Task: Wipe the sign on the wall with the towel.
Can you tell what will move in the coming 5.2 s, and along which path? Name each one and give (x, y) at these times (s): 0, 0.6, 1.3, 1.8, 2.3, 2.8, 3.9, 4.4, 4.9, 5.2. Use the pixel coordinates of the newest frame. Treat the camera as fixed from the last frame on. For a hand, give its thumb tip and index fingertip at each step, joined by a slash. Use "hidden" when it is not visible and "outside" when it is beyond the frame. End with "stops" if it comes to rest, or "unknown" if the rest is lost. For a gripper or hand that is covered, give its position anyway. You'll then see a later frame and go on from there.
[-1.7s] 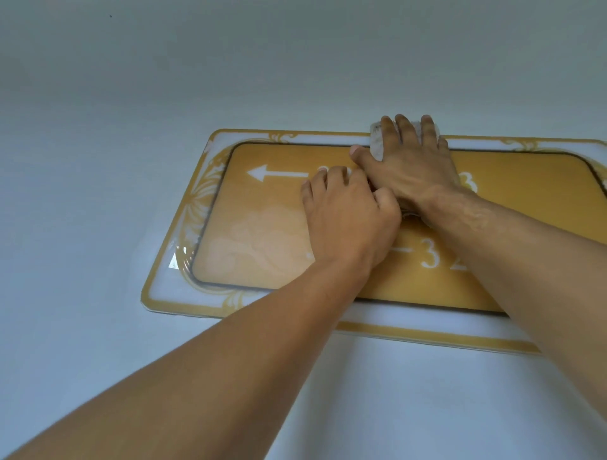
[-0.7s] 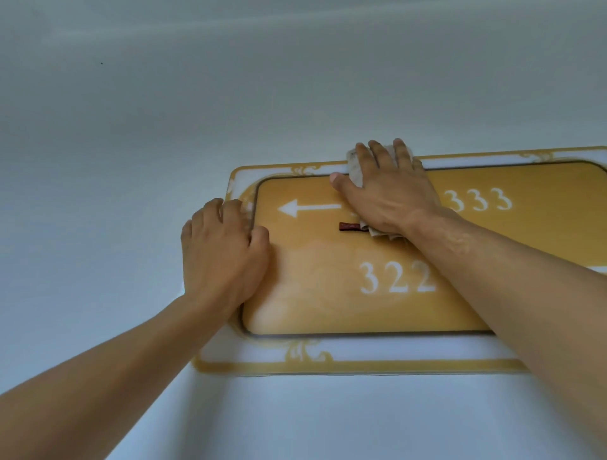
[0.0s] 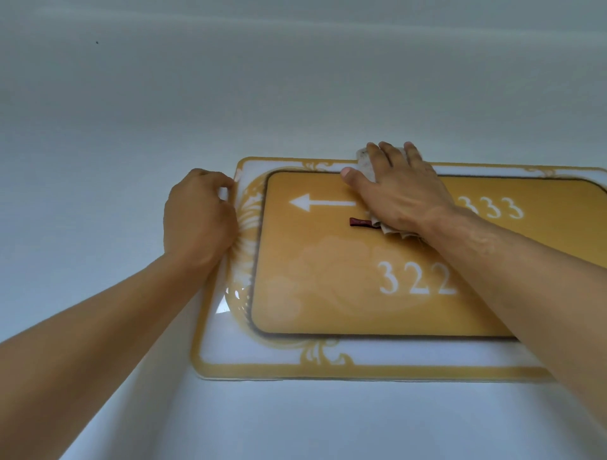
beige towel with red loop: (393, 190) (378, 189) (372, 190) (361, 192) (358, 191) (343, 189) (287, 186) (262, 185) (259, 186) (250, 199)
left hand: (217, 196)/(230, 181) (211, 205)/(227, 183) (214, 213)/(229, 189) (211, 217)/(224, 184) (197, 218)/(198, 193) (199, 215)/(199, 191) (172, 217)/(166, 198) (170, 226)/(167, 215) (166, 241)/(170, 222) (163, 247)/(167, 226)
right hand: (348, 168)/(371, 142) (331, 167)/(358, 142) (325, 168)/(353, 142) (312, 168)/(343, 144) (309, 166)/(339, 144) (294, 165)/(323, 142) (231, 168)/(268, 141) (202, 170)/(244, 143) (207, 177)/(243, 142) (203, 196)/(234, 150)

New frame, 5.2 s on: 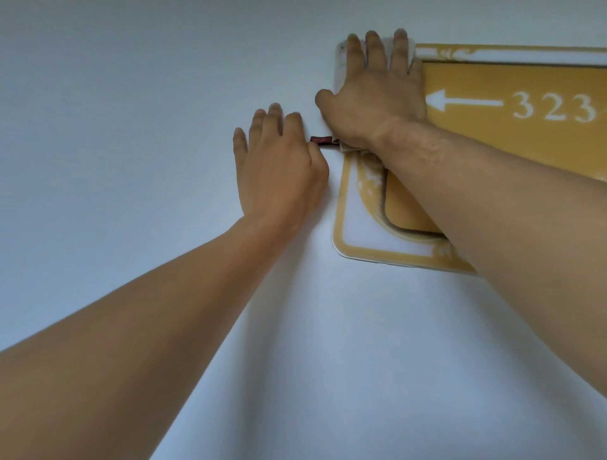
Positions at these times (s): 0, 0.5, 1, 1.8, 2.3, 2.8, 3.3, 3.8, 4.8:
beige towel with red loop: (374, 95) (366, 130) (369, 169) (369, 195) (378, 198) (394, 194) (416, 194) (431, 196) (476, 194)
left hand: (298, 141)/(293, 122) (294, 160)/(290, 131) (298, 192)/(298, 155) (309, 226)/(302, 183) (297, 204)/(303, 194) (341, 217)/(337, 171) (353, 184)/(348, 184) (348, 193)/(348, 162) (398, 212)/(389, 164)
right hand: (329, 89)/(361, 32) (322, 125)/(350, 65) (330, 158)/(355, 102) (332, 182)/(355, 118) (343, 183)/(366, 118) (358, 175)/(382, 114) (380, 172)/(409, 109) (398, 176)/(428, 113) (442, 170)/(472, 109)

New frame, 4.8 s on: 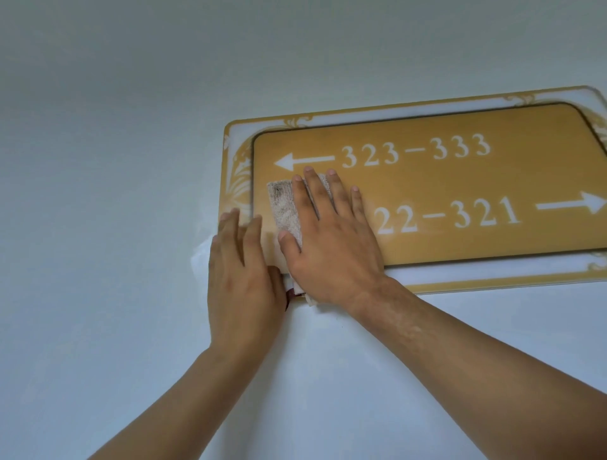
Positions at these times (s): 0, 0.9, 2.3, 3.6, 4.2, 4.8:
beige towel with red loop: (318, 237) (344, 239) (388, 240) (429, 232) (440, 232) (462, 230)
left hand: (260, 265)/(251, 226) (269, 270)/(267, 242) (271, 271)/(268, 245) (360, 255)/(351, 217) (361, 255)/(352, 220) (360, 254)/(355, 220)
right hand: (285, 227)/(302, 174) (310, 229)/(326, 174) (362, 231)/(370, 176) (401, 225)/(413, 172) (415, 224)/(422, 171) (438, 221)/(444, 169)

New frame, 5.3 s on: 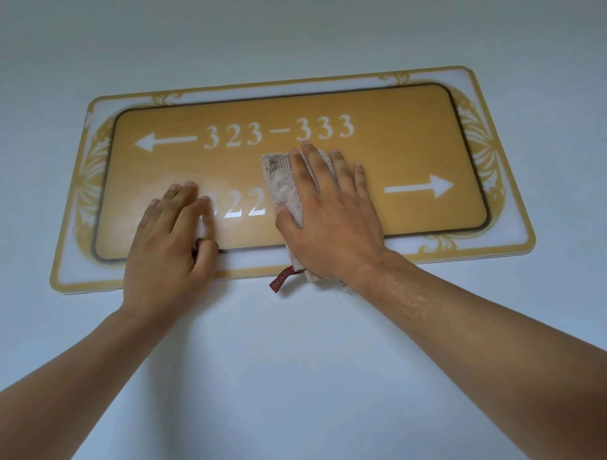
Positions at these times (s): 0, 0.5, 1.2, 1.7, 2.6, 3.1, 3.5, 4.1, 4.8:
beige towel with red loop: (311, 214) (319, 215) (338, 214) (364, 207) (393, 204) (409, 205) (431, 201) (449, 200) (478, 193)
left hand: (198, 235)/(204, 204) (200, 233)/(205, 203) (229, 246)/(238, 201) (302, 226)/(299, 189) (325, 234)/(318, 201) (323, 234)/(316, 201) (329, 237)/(317, 200) stops
right hand: (284, 205)/(299, 151) (293, 205)/(305, 152) (309, 202)/(322, 149) (335, 195)/(349, 143) (368, 193)/(379, 139) (383, 192)/(393, 139) (405, 188)/(413, 136) (421, 187)/(429, 134) (452, 180)/(462, 128)

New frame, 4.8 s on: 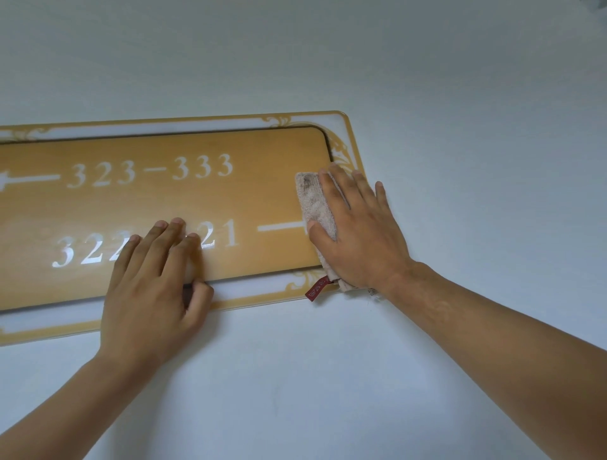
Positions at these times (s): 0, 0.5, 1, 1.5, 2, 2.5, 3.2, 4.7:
beige towel with red loop: (341, 230) (368, 224) (383, 223) (380, 247) (345, 282) (329, 373) hidden hidden
left hand: (195, 279)/(190, 241) (194, 280)/(190, 242) (193, 278)/(188, 241) (193, 280)/(187, 242) (207, 280)/(226, 256) (308, 310)/(307, 343) unknown
right hand: (315, 219)/(327, 171) (342, 213)/(358, 168) (368, 209)/(383, 174) (370, 221)/(377, 197) (349, 237)/(347, 243) (342, 277)/(324, 275) unknown

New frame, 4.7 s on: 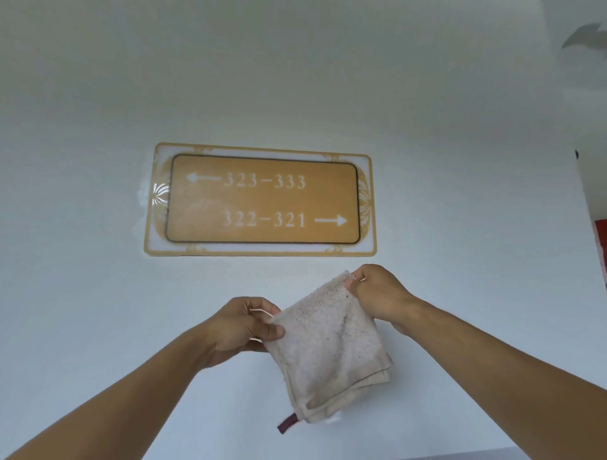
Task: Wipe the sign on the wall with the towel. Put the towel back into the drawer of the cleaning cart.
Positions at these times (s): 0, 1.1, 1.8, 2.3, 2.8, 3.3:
beige towel with red loop: (327, 346) (412, 333) outside outside outside outside
left hand: (281, 338)/(281, 322) (365, 298)/(352, 280) outside outside outside outside
right hand: (350, 278)/(353, 286) (462, 269)/(457, 276) outside outside outside unknown

